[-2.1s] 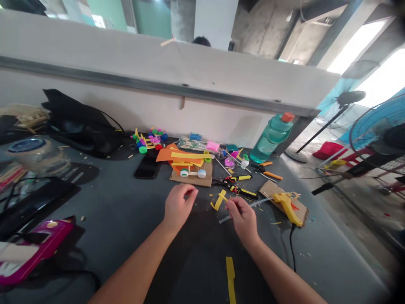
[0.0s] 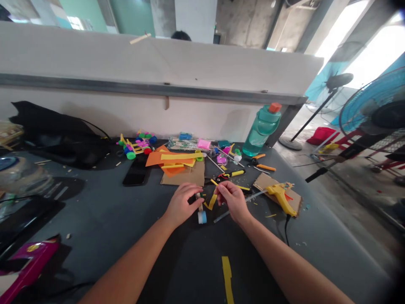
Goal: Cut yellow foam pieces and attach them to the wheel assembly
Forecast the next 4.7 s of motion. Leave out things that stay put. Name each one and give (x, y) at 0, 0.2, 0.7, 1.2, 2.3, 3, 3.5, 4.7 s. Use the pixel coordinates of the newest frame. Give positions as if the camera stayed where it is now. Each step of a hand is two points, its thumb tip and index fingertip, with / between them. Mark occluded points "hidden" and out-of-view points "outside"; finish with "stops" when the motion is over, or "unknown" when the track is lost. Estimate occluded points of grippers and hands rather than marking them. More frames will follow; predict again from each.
small thin yellow foam strip: (215, 183) (211, 186) (209, 191) (209, 190) (203, 197) stops
left hand: (202, 198)/(204, 192) (204, 199)/(207, 197) (203, 200)/(207, 200) (190, 197)/(202, 190) (206, 201)/(208, 198) (198, 195)/(198, 198) (200, 197)/(200, 198) (204, 200)/(209, 199)
right hand: (218, 186)/(219, 191) (216, 189)/(216, 190) (213, 194)/(213, 194) (215, 194)/(214, 193) (211, 198)/(208, 198) stops

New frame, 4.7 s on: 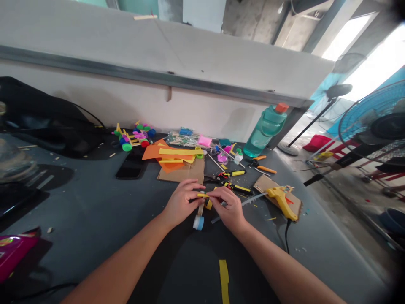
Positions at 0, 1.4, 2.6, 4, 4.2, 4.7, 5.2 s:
bottle-cap wheel assembly: (201, 211) (192, 194) (187, 197) (179, 171) stops
small thin yellow foam strip: (203, 196) (207, 189) (208, 188) (207, 189) (205, 190) (205, 193) (207, 195)
left hand: (203, 199)/(209, 198) (192, 186)/(195, 185) (171, 169)/(169, 183) (186, 180)/(188, 179) (198, 189)/(197, 186) (200, 191)/(201, 197) (201, 192)/(202, 200)
right hand: (213, 197)/(207, 197) (215, 192)/(212, 191) (216, 192)/(212, 191) (215, 193)/(212, 191) (213, 194)/(211, 192) (211, 194)/(206, 195) (211, 197)/(208, 196)

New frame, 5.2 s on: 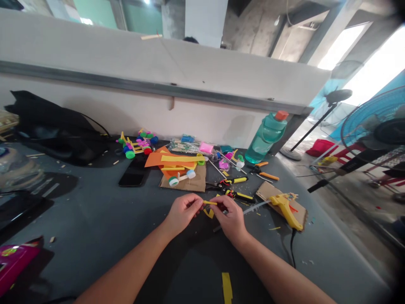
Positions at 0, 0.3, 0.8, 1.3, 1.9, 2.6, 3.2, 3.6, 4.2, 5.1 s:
bottle-cap wheel assembly: (182, 178) (182, 178) (182, 178) (182, 178) (182, 178) (182, 178) (182, 178) (182, 178) (182, 179) (198, 217)
small thin yellow foam strip: (209, 203) (210, 202) (211, 203) (209, 205) (209, 204) (213, 201) (209, 202) (208, 204) (214, 202) (205, 228)
left hand: (203, 200)/(204, 208) (203, 200)/(205, 201) (207, 207)/(207, 207) (208, 210)/(207, 209) (209, 208)/(209, 209) (201, 202)/(203, 184) (201, 195)/(202, 201) (206, 205)/(207, 205) (181, 186)/(173, 173) (188, 200)/(200, 194)
right hand: (213, 205)/(210, 204) (213, 204)/(211, 204) (214, 204)/(211, 202) (212, 205)/(210, 205) (211, 207)/(208, 209) (219, 199)/(218, 200) (215, 202)/(213, 202) (211, 205)/(208, 205) (220, 201)/(220, 201) (204, 214)/(207, 213)

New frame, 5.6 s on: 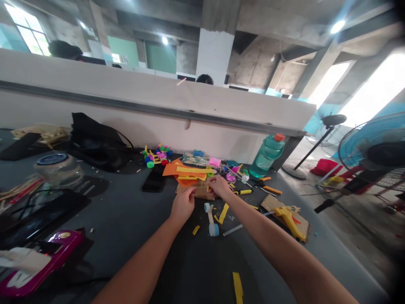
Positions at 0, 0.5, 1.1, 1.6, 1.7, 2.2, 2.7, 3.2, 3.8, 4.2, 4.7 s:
small thin yellow foam strip: (208, 187) (197, 183) (197, 183) (197, 183) (196, 186) (203, 181) (248, 211) (246, 212) (225, 192) stops
yellow hot glue gun: (287, 216) (281, 211) (284, 214) (301, 200) (288, 197) (252, 202) (261, 205) (262, 205) (258, 217) (246, 220) (245, 221)
left hand: (191, 195)/(197, 189) (197, 204)/(209, 195) (202, 209)/(214, 201) (191, 193)/(193, 188) (192, 193)/(193, 188) (198, 186)/(198, 188) (237, 213)/(236, 215) (238, 214)/(238, 214) (217, 196)/(216, 203) stops
right hand: (207, 182)/(209, 182) (273, 196)/(275, 193) (287, 224)/(288, 223) (293, 214)/(295, 210) (279, 207)/(281, 203) (252, 210)/(246, 207) (253, 211)/(253, 203) (252, 212)/(253, 205) (252, 220)/(245, 214) (241, 225)/(234, 223) (240, 224)/(233, 228)

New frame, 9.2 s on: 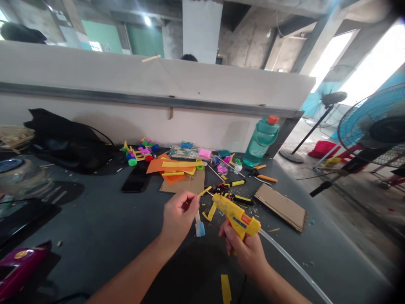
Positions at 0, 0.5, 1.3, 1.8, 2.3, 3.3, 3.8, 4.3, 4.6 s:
small thin yellow foam strip: (205, 191) (205, 191) (205, 192) (206, 191) (205, 191) (208, 192) (208, 194) (190, 174) (187, 184)
yellow hot glue gun: (237, 216) (235, 218) (238, 215) (237, 216) (238, 216) (234, 220) (253, 211) (277, 206) (285, 204)
left hand: (197, 198)/(197, 205) (197, 198)/(198, 205) (197, 198)/(197, 204) (197, 198)/(197, 205) (197, 198)/(198, 205) (199, 198)/(199, 206) (200, 199)/(201, 206) (182, 182)/(183, 183) (180, 190)/(181, 192)
right hand: (225, 226)/(222, 234) (222, 228)/(219, 238) (226, 224)/(223, 234) (225, 225)/(223, 234) (226, 225)/(223, 234) (221, 231)/(218, 239) (239, 221)/(234, 218) unknown

